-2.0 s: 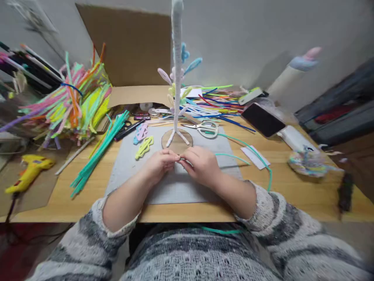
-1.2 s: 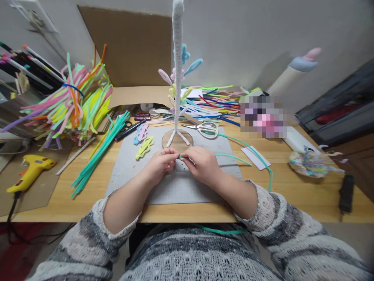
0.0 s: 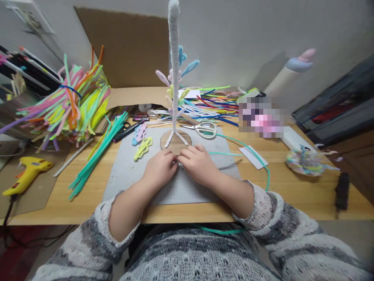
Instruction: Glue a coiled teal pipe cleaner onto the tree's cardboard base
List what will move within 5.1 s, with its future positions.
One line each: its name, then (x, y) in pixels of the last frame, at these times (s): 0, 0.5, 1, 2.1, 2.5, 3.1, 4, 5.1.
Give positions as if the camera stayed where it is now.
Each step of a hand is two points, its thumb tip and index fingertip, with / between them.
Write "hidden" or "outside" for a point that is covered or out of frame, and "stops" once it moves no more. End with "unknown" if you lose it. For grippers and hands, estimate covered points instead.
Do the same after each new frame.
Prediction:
teal pipe cleaner: (212, 153) (212, 149) (179, 155) (180, 155) (180, 159) (180, 160) (181, 155) (179, 158)
left hand: (175, 163)/(176, 166) (176, 159)/(175, 163) (178, 154)/(177, 156) (181, 155)/(180, 153) (177, 159)/(179, 160) (177, 162)/(178, 163) (182, 155)/(177, 156) (176, 159)/(177, 161)

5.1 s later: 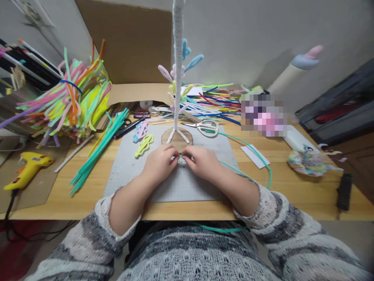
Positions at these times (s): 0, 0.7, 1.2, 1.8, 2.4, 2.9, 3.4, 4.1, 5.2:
teal pipe cleaner: (181, 156) (179, 152) (181, 148) (181, 157) (179, 156) (179, 151) stops
left hand: (177, 157)/(178, 158) (182, 150)/(178, 151) (181, 147)/(181, 148) (178, 158)/(178, 156) (175, 156)/(176, 158) (181, 148)/(176, 150) (183, 149)/(178, 150) (183, 156)/(181, 154) (182, 152)/(178, 153)
right hand: (184, 158)/(182, 158) (179, 153)/(182, 154) (181, 149)/(183, 152) (183, 158)/(182, 160) (183, 156)/(181, 158) (181, 155)/(181, 157) (178, 155)/(179, 155) (185, 154)/(182, 155) (180, 153)/(182, 156)

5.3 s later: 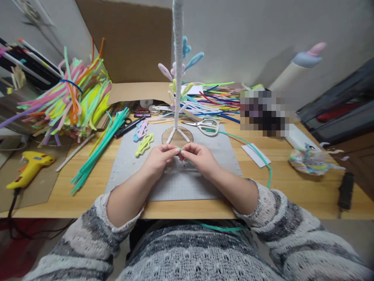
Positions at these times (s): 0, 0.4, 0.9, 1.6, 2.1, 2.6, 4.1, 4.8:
teal pipe cleaner: (181, 151) (172, 178) (163, 181) (158, 184) (152, 169) (148, 164) (158, 113) (180, 133)
left hand: (183, 150)/(179, 151) (184, 149)/(182, 151) (183, 150)/(179, 150) (181, 150)/(179, 149) (186, 152)/(182, 150) (185, 152)/(182, 154) (183, 150)/(179, 152) (178, 156)/(177, 159)
right hand: (179, 152)/(181, 154) (179, 150)/(181, 152) (179, 153)/(181, 152) (181, 148)/(183, 150) (183, 147)/(185, 148) (184, 147)/(186, 147) (182, 152)/(184, 157) (182, 156)/(182, 160)

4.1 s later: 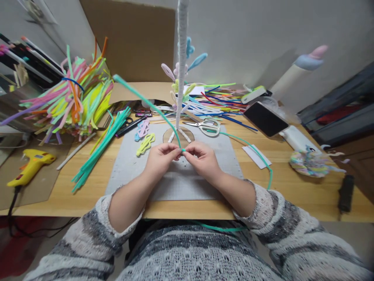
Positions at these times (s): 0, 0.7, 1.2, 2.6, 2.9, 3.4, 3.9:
teal pipe cleaner: (160, 112) (182, 133) (203, 135) (179, 171) (179, 169) (167, 152) (162, 156)
left hand: (184, 150)/(181, 152) (179, 156)/(178, 159) (179, 158)/(179, 161) (185, 151)/(180, 152) (184, 149)/(182, 150) (185, 150)/(182, 145) (187, 151)/(181, 150)
right hand: (183, 152)/(185, 157) (183, 156)/(183, 160) (185, 155)/(178, 154) (182, 152)/(185, 153) (184, 148)/(185, 149) (190, 141)/(193, 142) (186, 148)/(187, 147)

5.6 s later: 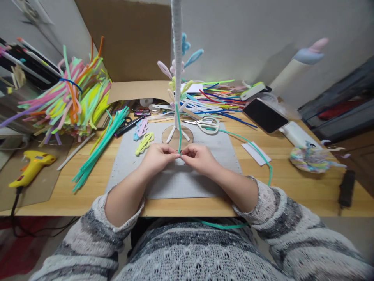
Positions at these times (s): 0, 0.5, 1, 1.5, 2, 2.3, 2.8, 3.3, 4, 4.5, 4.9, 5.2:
teal pipe cleaner: (181, 136) (174, 135) (174, 134) (178, 135) (177, 139) (181, 155) (180, 154) (182, 162) (183, 162) (181, 162) (180, 161) (180, 159)
left hand: (182, 156)/(178, 156) (182, 154)/(178, 156) (185, 152)/(180, 153) (182, 152)/(179, 154) (178, 154)/(176, 158) (177, 156)/(178, 160) (178, 156)/(178, 158) (183, 150)/(179, 152) (183, 149)/(176, 151) (184, 150)/(178, 152) (185, 150)/(178, 152) (184, 146)/(182, 150)
right hand: (181, 156)/(182, 160) (180, 154)/(183, 157) (180, 150)/(185, 152) (181, 153)/(184, 156) (184, 153)/(180, 154) (183, 153)/(183, 154) (183, 154)/(181, 157) (178, 153)/(182, 152) (179, 152)/(183, 152) (179, 151)/(182, 152) (180, 150)/(182, 152) (183, 146)/(184, 147)

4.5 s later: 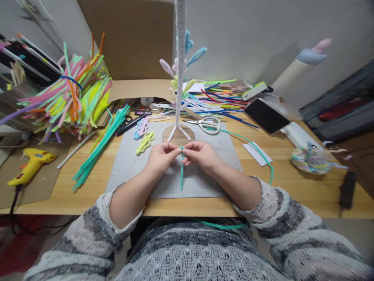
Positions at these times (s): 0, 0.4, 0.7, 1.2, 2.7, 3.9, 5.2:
teal pipe cleaner: (182, 162) (182, 161) (181, 158) (180, 146) (173, 145) (171, 150) (174, 144)
left hand: (186, 150)/(179, 152) (186, 149)/(179, 151) (185, 146)/(183, 149) (184, 154)/(183, 143) (186, 149)/(181, 148) (185, 152)/(180, 152) (183, 145)/(181, 149)
right hand: (181, 150)/(183, 151) (182, 150)/(183, 151) (185, 146)/(185, 147) (191, 139)/(191, 139) (185, 146)/(186, 148) stops

